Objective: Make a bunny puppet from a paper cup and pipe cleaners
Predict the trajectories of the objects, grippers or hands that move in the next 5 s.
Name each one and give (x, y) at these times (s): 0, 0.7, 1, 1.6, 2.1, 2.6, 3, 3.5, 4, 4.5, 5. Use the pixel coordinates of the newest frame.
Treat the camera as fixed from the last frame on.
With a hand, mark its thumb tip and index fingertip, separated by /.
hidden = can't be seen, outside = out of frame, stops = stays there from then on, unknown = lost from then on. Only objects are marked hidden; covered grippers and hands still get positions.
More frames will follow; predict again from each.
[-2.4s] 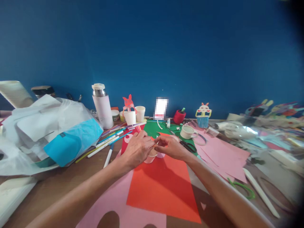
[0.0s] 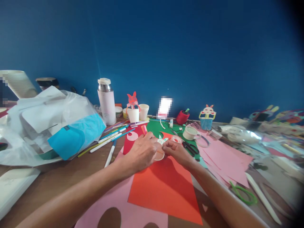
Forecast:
white paper cup with orange and pink pipe cleaners: (159, 154) (158, 155) (156, 153) (157, 155) (160, 156) (159, 156) (152, 158) (158, 139) (153, 147) stops
white paper bunny face with green ears: (162, 142) (162, 142) (162, 142) (163, 143) (164, 142) (164, 143) (164, 143) (170, 138) (165, 140) stops
left hand: (157, 150)/(156, 152) (158, 151)/(157, 154) (156, 150)/(158, 154) (160, 150)/(157, 155) (167, 159)/(163, 155) (156, 154)/(159, 155) (160, 146)/(166, 141) (151, 145)/(153, 133) (156, 147)/(158, 141) stops
right hand: (162, 146)/(164, 150) (162, 146)/(163, 151) (162, 154)/(160, 152) (164, 154)/(162, 157) (164, 157)/(164, 158) (166, 157)/(162, 156) (163, 150)/(161, 152) (171, 141)/(168, 143) (166, 145)/(165, 146) stops

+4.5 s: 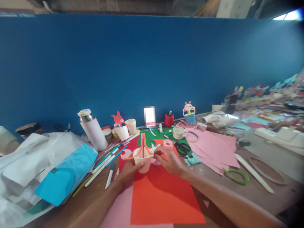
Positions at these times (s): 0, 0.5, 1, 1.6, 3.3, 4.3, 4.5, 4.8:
white paper cup with orange and pink pipe cleaners: (143, 161) (143, 160) (148, 163) (149, 165) stops
white paper bunny face with green ears: (154, 149) (155, 148) (158, 153) (159, 156) hidden (156, 150) stops
left hand: (146, 162)/(149, 154) (146, 162)/(147, 154) (153, 170)/(154, 156) (154, 171)/(158, 168) (145, 164)/(148, 155) (148, 169)/(149, 157) (146, 168)/(147, 158) (146, 166)/(145, 165)
right hand: (156, 155)/(154, 156) (156, 155)/(155, 155) (152, 155)/(150, 152) (150, 157)/(148, 157) (149, 161)/(148, 163) (148, 167)/(147, 165) (148, 166)/(147, 165) (149, 165)/(147, 163)

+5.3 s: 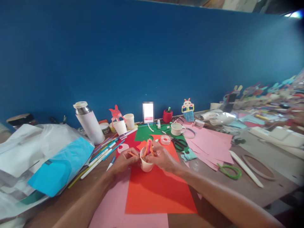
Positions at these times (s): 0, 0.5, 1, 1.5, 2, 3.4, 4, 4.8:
white paper cup with orange and pink pipe cleaners: (147, 161) (146, 160) (145, 154) (142, 156) (140, 152) (141, 149) (136, 146) (141, 154)
left hand: (139, 158)/(138, 159) (139, 154)/(136, 156) (138, 153)/(138, 148) (144, 157)/(145, 147) (143, 155)/(144, 147) (141, 154)/(142, 149) (134, 148)/(136, 142) (145, 161)/(144, 147)
right hand: (145, 157)/(144, 157) (155, 145)/(150, 141) (150, 156)/(150, 149) (149, 156)/(148, 144) (147, 157)/(149, 141) (146, 159)/(144, 148) (154, 150)/(151, 151) (150, 153)/(151, 156)

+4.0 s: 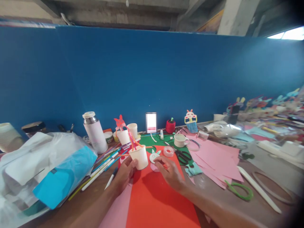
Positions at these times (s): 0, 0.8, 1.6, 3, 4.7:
white paper cup with orange and pink pipe cleaners: (139, 158) (144, 166) (142, 166) (152, 171) (140, 160)
left hand: (137, 159)/(139, 153) (148, 174)/(147, 158) (150, 171)/(145, 157) (154, 180)/(152, 162) (142, 165)/(139, 153)
right hand: (157, 162)/(154, 163) (153, 165)/(154, 169) (155, 166)/(152, 170) (154, 157)/(152, 160) (157, 165)/(155, 165)

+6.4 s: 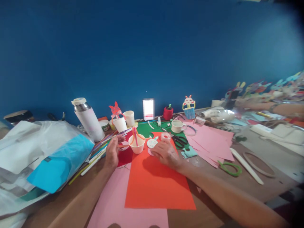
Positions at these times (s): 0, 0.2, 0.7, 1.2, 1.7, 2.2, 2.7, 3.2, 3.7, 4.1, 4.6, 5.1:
white paper cup with orange and pink pipe cleaners: (137, 144) (137, 144) (137, 144) (138, 144) (137, 160) (150, 190) (149, 194) (150, 198) (148, 195) (149, 195) (147, 191) (145, 190)
white paper bunny face with green ears: (152, 143) (152, 143) (152, 143) (151, 143) (155, 133) (152, 141) (150, 144) (148, 147) (148, 147) (147, 148) (147, 148) (149, 145)
left hand: (117, 138)/(123, 137) (116, 137)/(117, 133) (128, 138)/(132, 133) (134, 139)/(136, 136) (132, 144)/(133, 147) (148, 166)/(143, 172) (150, 164)/(146, 171) (151, 160)/(145, 168) (150, 158)/(151, 163) (150, 156)/(148, 165) (150, 156)/(151, 161) (150, 155)/(149, 162)
right hand: (154, 152)/(152, 153) (158, 142)/(156, 142) (153, 146)/(158, 143) (156, 141)/(157, 142) (161, 134)/(161, 135) (157, 139)/(158, 141) (155, 142)/(157, 144) (153, 144)/(156, 146) (153, 145)/(155, 148) (152, 146)/(155, 148) (153, 144)/(153, 154) (150, 149)/(148, 149)

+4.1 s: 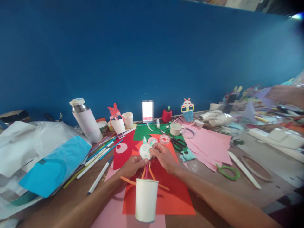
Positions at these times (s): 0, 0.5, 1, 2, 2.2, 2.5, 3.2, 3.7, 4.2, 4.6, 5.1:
white paper cup with orange and pink pipe cleaners: (146, 199) (144, 196) (143, 195) (145, 193) (145, 192) (145, 191) (145, 185) (148, 182) (141, 167) (142, 167) (145, 170)
white paper bunny face with green ears: (146, 151) (146, 151) (147, 148) (149, 146) (148, 147) (148, 147) (144, 142) (145, 143) (133, 136) (137, 137) (141, 140)
left hand: (148, 160)/(146, 168) (148, 159)/(149, 164) (148, 158)/(148, 165) (149, 157)/(147, 162) (149, 158)/(148, 162) (144, 155)/(147, 161) (145, 151)/(142, 159) (147, 152)/(147, 158) (136, 144)/(138, 144) (138, 145)/(140, 148) (142, 148)/(142, 154)
right hand: (151, 149)/(153, 151) (152, 147)/(151, 157) (148, 152)/(146, 151) (149, 151)/(147, 147) (149, 151)/(146, 147) (149, 151)/(147, 147) (148, 149)/(146, 150) (148, 150)/(147, 151) (156, 140)/(151, 144) (148, 149)/(146, 150) (146, 152)/(146, 156)

